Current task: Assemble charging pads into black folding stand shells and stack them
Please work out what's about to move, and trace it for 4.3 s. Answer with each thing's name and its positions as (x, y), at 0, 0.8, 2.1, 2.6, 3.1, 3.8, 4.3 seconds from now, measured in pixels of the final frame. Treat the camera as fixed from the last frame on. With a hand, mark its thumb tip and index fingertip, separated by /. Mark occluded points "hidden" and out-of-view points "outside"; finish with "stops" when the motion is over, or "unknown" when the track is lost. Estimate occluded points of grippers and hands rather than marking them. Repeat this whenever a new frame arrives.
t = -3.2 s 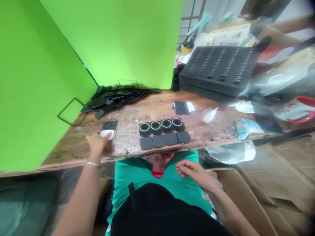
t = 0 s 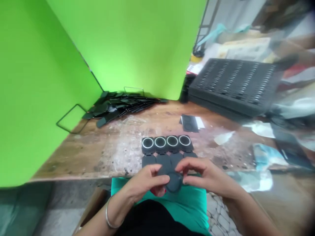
black folding stand shell: (149, 153) (148, 151) (142, 173) stops
black square charging pad: (173, 176) (160, 140) (148, 162) stops
right hand: (182, 181)/(176, 171) (165, 141)/(170, 145) (156, 158)/(164, 163) (157, 161)/(166, 164) (158, 161)/(166, 165) stops

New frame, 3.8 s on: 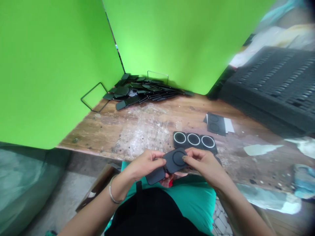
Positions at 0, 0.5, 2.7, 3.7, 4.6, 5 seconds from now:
black folding stand shell: (165, 168) (164, 168) (117, 127) (114, 133) stops
black square charging pad: (175, 160) (175, 159) (119, 122) (117, 125) stops
black square charging pad: (217, 128) (217, 128) (215, 126) (172, 142) (147, 157) (169, 155)
black square charging pad: (216, 119) (216, 119) (214, 117) (177, 128) (158, 129) (149, 123)
white pad backing sheet: (216, 124) (216, 124) (215, 122) (174, 136) (152, 140) (146, 132)
left hand: (171, 163)/(175, 163) (168, 162)/(174, 162) (126, 126)/(123, 121) (171, 138)/(168, 133) (149, 132)/(147, 139) (140, 126)/(140, 129)
right hand: (181, 157)/(189, 164) (182, 156)/(187, 164) (213, 126)/(221, 128) (182, 136)/(186, 124) (159, 159)/(150, 155) (183, 161)/(175, 160)

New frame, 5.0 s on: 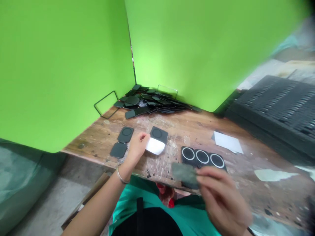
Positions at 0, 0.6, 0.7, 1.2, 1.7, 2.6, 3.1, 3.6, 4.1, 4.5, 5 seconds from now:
black folding stand shell: (189, 163) (191, 158) (187, 160) (178, 169) (183, 182) (180, 182) (182, 182) (181, 181) (180, 180) (179, 179) (178, 182)
black square charging pad: (185, 173) (223, 159) (224, 160) (216, 166) (200, 173) (193, 173) (194, 174) (193, 174) (192, 172) (189, 170) (188, 172)
left hand: (150, 137)/(150, 140) (200, 185)/(202, 171) (191, 178)/(194, 172) (183, 171)/(176, 155) (187, 179)/(188, 168) (184, 180)/(187, 170) (183, 179)/(187, 170) (184, 179)/(187, 169) (183, 172)/(184, 166) (182, 172)/(183, 165) (181, 175)/(183, 167)
right hand: (201, 182)/(195, 180) (226, 161)/(227, 162) (228, 163)/(228, 165) (222, 166)/(221, 172) (205, 169)/(204, 172) (198, 170)/(199, 173) (197, 169)/(199, 174) (197, 169)/(198, 173) (196, 169)/(197, 173) (196, 168)/(199, 175) (195, 170)/(198, 176)

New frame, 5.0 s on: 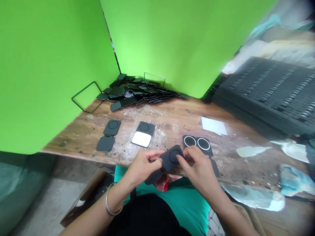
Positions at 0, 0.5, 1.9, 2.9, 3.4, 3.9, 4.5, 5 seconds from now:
black folding stand shell: (163, 168) (157, 173) (102, 137) stops
black square charging pad: (172, 158) (168, 163) (106, 128) stops
black square charging pad: (146, 128) (146, 128) (149, 134) (155, 142) (156, 143) (161, 140) (166, 148) (200, 131)
white pad backing sheet: (142, 136) (142, 136) (146, 144) (148, 152) (152, 151) (156, 156) (163, 155) (155, 141)
left hand: (166, 162)/(169, 154) (159, 163)/(165, 158) (141, 141)/(140, 133) (142, 140)/(143, 138) (146, 138)/(145, 147) (153, 149)/(151, 146) (160, 152)/(158, 151) (150, 138)/(148, 136)
right hand: (179, 155)/(183, 161) (172, 145)/(175, 158) (151, 149)/(152, 140) (146, 167)/(154, 151) (163, 159)/(158, 155) (165, 153)/(159, 151) (170, 145)/(167, 151) (212, 131)/(210, 135)

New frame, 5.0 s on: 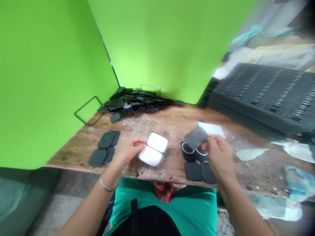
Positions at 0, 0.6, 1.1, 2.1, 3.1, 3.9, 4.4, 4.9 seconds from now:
black folding stand shell: (190, 161) (192, 153) (161, 153) (152, 152) (164, 164) (168, 177) stops
black square charging pad: (196, 137) (204, 146) (192, 158) (184, 158) (194, 152) (177, 167) stops
white pad backing sheet: (154, 149) (136, 141) stops
left hand: (147, 146)/(147, 145) (202, 179)/(206, 165) (159, 160)/(162, 157) (153, 150)/(151, 150) (166, 162)/(166, 159) (171, 175)/(175, 171) stops
right hand: (207, 136)/(206, 141) (222, 145)/(216, 144) (196, 156)/(197, 144) (186, 153)/(188, 144) (197, 149)/(198, 154) (180, 161)/(185, 168) stops

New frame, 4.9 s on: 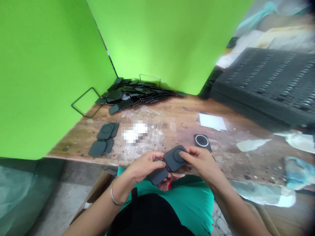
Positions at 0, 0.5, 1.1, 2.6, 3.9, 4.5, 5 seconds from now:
black folding stand shell: (166, 167) (166, 167) (165, 166) (163, 162) hidden (91, 134) hidden
black square charging pad: (175, 158) (175, 158) (174, 157) (171, 153) hidden (99, 128) hidden
white pad backing sheet: (135, 132) (135, 132) (135, 132) (135, 132) (135, 132) (145, 133) (260, 228)
left hand: (169, 166)/(174, 162) (169, 166)/(173, 163) (169, 160)/(172, 162) (166, 158)/(170, 157) unknown
right hand: (179, 151)/(183, 158) (178, 152)/(180, 157) (178, 154)/(180, 159) (184, 149)/(187, 142) (198, 139)/(197, 147) (203, 144)/(199, 139) (245, 193)/(240, 199)

